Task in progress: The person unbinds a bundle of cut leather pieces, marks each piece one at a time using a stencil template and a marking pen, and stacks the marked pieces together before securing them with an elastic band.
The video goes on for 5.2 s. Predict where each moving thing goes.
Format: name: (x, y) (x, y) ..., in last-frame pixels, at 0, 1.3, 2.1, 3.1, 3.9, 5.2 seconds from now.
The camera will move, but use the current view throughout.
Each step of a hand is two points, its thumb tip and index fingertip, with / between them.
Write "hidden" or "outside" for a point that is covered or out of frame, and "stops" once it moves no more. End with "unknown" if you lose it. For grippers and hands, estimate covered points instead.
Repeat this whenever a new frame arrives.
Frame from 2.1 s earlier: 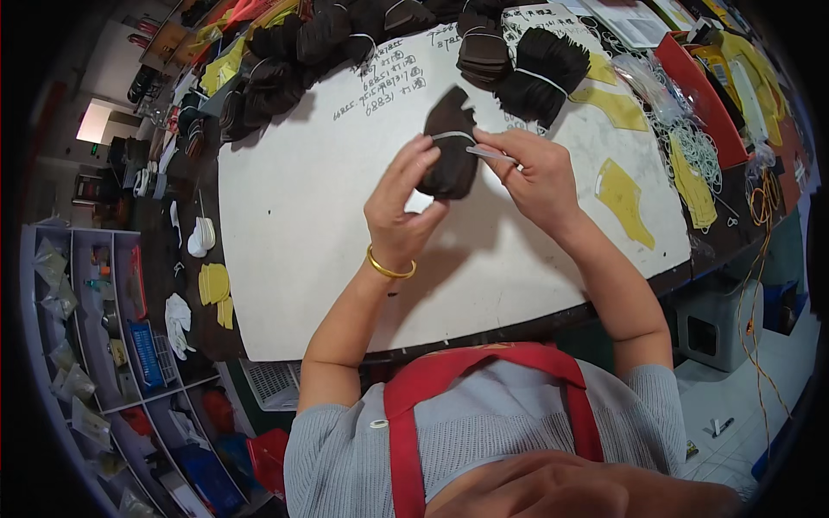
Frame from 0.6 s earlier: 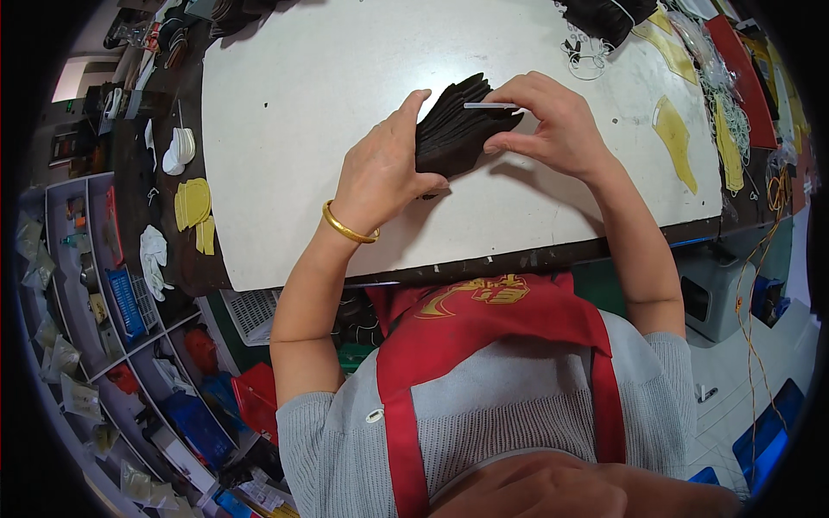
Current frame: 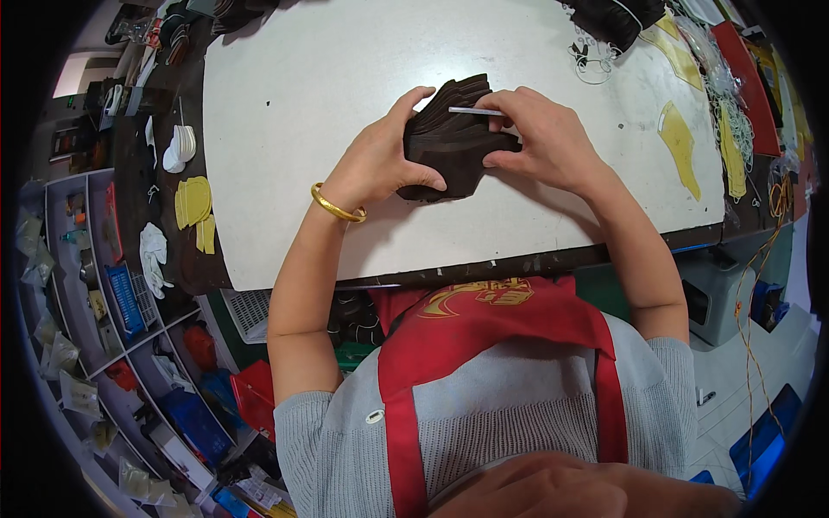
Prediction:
marking pen: (477, 111) (454, 146) (499, 180) (437, 69) (501, 34) (545, 204)
yellow slotted stencil template: (677, 144) (677, 144) (677, 144) (677, 144) (677, 144) (474, 207)
bundle of brown leather pieces: (453, 141) (438, 173) (474, 182) (399, 101) (421, 91) (426, 130)
left hand: (447, 194)/(432, 95) (450, 131)/(444, 109) (355, 88)/(294, 74) (425, 163)/(397, 107) (420, 153)/(424, 111) (454, 242)/(453, 234)
right hand: (494, 157)/(480, 105) (482, 167)/(477, 145) (503, 150)/(489, 141) (433, 118)/(429, 90) (493, 48)/(496, 34) (537, 208)/(520, 197)

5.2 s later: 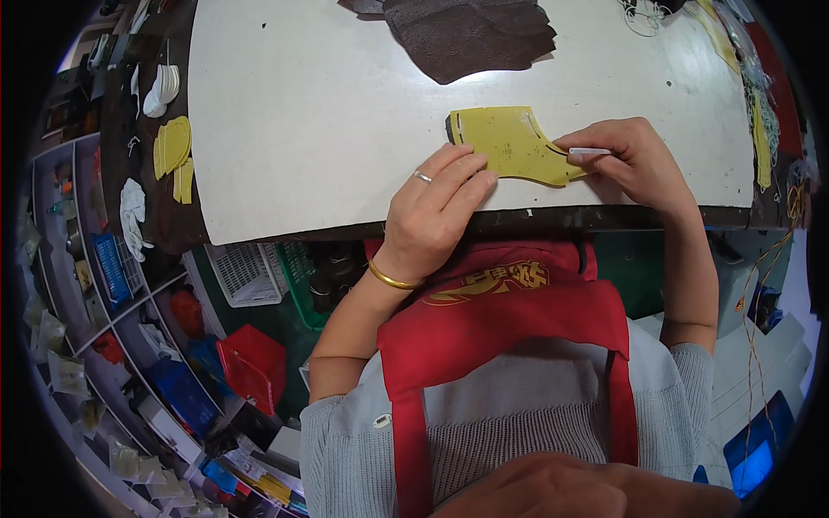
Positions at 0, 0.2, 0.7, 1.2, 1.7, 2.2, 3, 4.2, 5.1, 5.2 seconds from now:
marking pen: (589, 152) (586, 142) (591, 131) (619, 98) (467, 102) (571, 113) hidden (596, 168) (571, 125) (515, 125)
yellow slotted stencil template: (508, 145) (505, 143) (508, 140) (504, 141) (490, 140) (499, 138) (597, 95) (510, 145) (497, 138) (473, 137)
brown leather piece: (449, 128) hidden hidden hidden hidden hidden (647, 155) (630, 76) stops
left hand: (480, 185)/(484, 174) (481, 185)/(488, 173) (477, 186)/(512, 157) (522, 199)/(535, 164) (545, 207)/(539, 168) (532, 199)/(548, 163) (495, 107)/(494, 71) (490, 191)/(532, 163) (548, 202)/(544, 166) (548, 212)/(546, 172)
right hand: (580, 155)/(561, 140) (577, 148)/(559, 135) (584, 148)/(586, 142) (576, 92)/(573, 94) (458, 106)/(458, 96) (539, 111)/(549, 110) (631, 122)/(631, 122) (579, 161)/(591, 146) (513, 131)/(517, 125) (470, 152)/(486, 140)

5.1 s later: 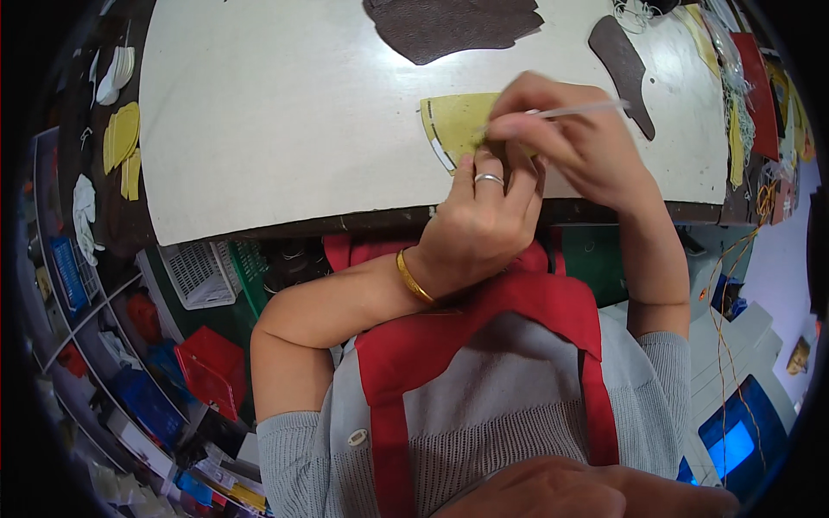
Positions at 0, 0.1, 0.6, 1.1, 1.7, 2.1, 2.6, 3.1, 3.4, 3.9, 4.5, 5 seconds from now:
marking pen: (560, 113) (496, 109) (579, 86) (624, 128) (586, 131) (561, 133) (579, 132) (648, 130) (472, 114) (569, 93) (524, 130) (681, 122)
yellow slotted stencil template: (469, 124) (442, 123) (484, 129) (482, 128) (644, 70) (487, 127) (489, 131) (492, 130) (438, 115) (488, 131) (490, 127) (610, 64)
brown leather piece: hidden hidden hidden hidden (631, 103) (617, 76) (617, 76) (617, 76) (617, 76) (617, 76) (617, 76) hidden
brown leather piece: hidden hidden hidden hidden (501, 69) (533, 166) hidden hidden hidden hidden hidden hidden
left hand: (524, 194)/(521, 156) (523, 205)/(522, 162) (519, 194)/(536, 160) (515, 186)/(536, 157) (455, 117)/(463, 83) (460, 176)/(471, 161) (462, 184)/(486, 151) (492, 195)/(516, 160) (517, 211)/(527, 167) (519, 194)/(531, 165) (494, 176)/(525, 155) (445, 150)/(458, 131)
right hand: (497, 115)/(497, 110) (445, 137)/(461, 126) (539, 83)/(532, 95) (589, 117)/(592, 123) (671, 105)/(666, 98) (531, 137)/(539, 128) (563, 144)/(567, 134) (614, 107)/(608, 101) (449, 139)/(458, 127) (529, 88)/(537, 91) (543, 134)/(551, 126) (650, 99)/(643, 93)

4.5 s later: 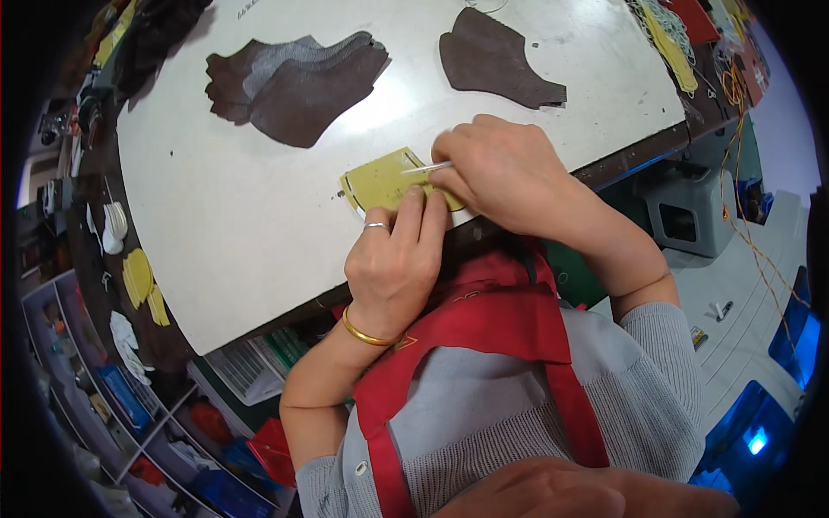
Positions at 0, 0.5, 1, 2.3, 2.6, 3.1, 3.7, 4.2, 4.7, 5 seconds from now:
marking pen: (427, 168) (573, 71) (462, 170) (420, 97) (455, 139) (425, 153) (500, 107) (452, 153) (507, 108) (361, 172)
yellow slotted stencil template: (395, 183) (477, 61) (391, 189) (393, 183) (383, 186) (381, 180) (415, 136) (387, 181) (390, 181) (349, 185)
brown leather piece: hidden (387, 168) hidden hidden hidden hidden (484, 66) stops
left hand: (418, 222)/(434, 192) (371, 217)/(371, 199) (387, 240)/(388, 220) (438, 220)/(431, 186) (428, 218)/(429, 178) (416, 216)/(424, 184) (389, 229)/(388, 205) (385, 235)/(391, 200) (418, 229)/(424, 191) (444, 238)/(435, 197)
right hand: (444, 164)/(453, 151) (528, 70)/(525, 66) (439, 174)/(442, 161) (372, 136)/(386, 131) (412, 157)/(435, 143) (428, 158)/(444, 143) (472, 120)/(469, 109) (444, 160)/(446, 146) (452, 114)/(457, 110) (343, 200)/(353, 186)

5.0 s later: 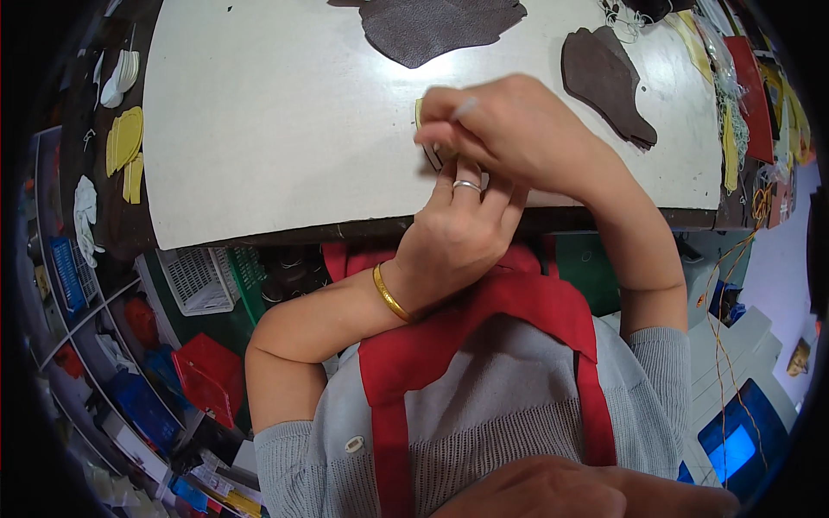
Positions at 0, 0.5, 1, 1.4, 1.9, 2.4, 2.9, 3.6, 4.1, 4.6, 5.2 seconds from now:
marking pen: (460, 111) (563, 127) (528, 134) (690, 115) (547, 146) (571, 165) (519, 99) (423, 129) (576, 112) (600, 159) (608, 161)
yellow slotted stencil template: (427, 119) (471, 134) (471, 133) (628, 64) (472, 134) (474, 134) (446, 129) (437, 156) (467, 136) stops
brown leather piece: hidden hidden hidden (611, 106) (610, 82) stops
brown leather piece: hidden hidden hidden (474, 68) (505, 174) hidden hidden hidden hidden hidden hidden
left hand: (503, 213)/(511, 171) (501, 203)/(525, 172) (486, 186)/(510, 163) (434, 129)/(443, 105) (445, 183)/(455, 162) (452, 183)/(499, 154) (491, 208)/(497, 172) (508, 206)/(510, 177) (508, 184)/(528, 160) (502, 185)/(528, 162) (502, 181)/(535, 161)
right hand: (429, 130)/(441, 122) (532, 120)/(546, 122) (534, 134)/(543, 132) (647, 104)/(642, 96) (521, 143)/(522, 130) (552, 159)/(563, 151) (484, 123)/(475, 111) (426, 134)/(422, 118) (553, 101)/(533, 101) (568, 149)/(582, 146) (577, 149)/(571, 147)

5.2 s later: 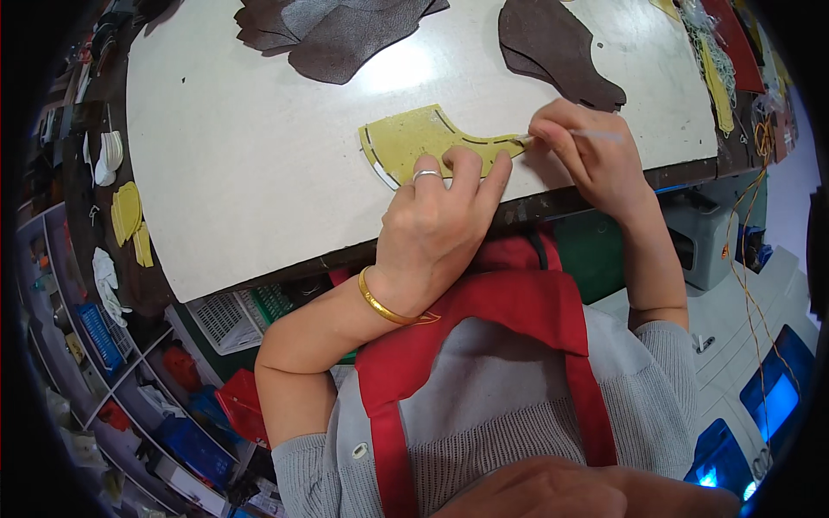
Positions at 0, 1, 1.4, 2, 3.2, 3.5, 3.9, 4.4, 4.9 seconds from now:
marking pen: (570, 135) (595, 89) (467, 128) (535, 130) (489, 99) (573, 113) (535, 84) (552, 97) (486, 142)
yellow slotted stencil template: (425, 142) (509, 79) (421, 144) (422, 143) (417, 144) (419, 142) (474, 82) (456, 113) (416, 154)
brown leather piece: hidden (422, 142) hidden hidden hidden hidden (500, 139) (541, 45) (541, 45)
left hand: (466, 182)/(496, 153) (408, 193)/(414, 172) (409, 196)/(416, 175) (416, 202)/(448, 158) (479, 187)/(477, 153) (465, 183)/(489, 146) (431, 124)/(435, 94) (410, 210)/(420, 190) (402, 210)/(415, 183)
right hand: (531, 132)/(529, 129) (548, 85)/(545, 80) (448, 128)/(463, 119) (515, 129)/(525, 114) (451, 113)/(470, 103) (525, 111)/(536, 113) (526, 103)/(530, 96) (522, 108)/(518, 101) (462, 148)/(471, 136)

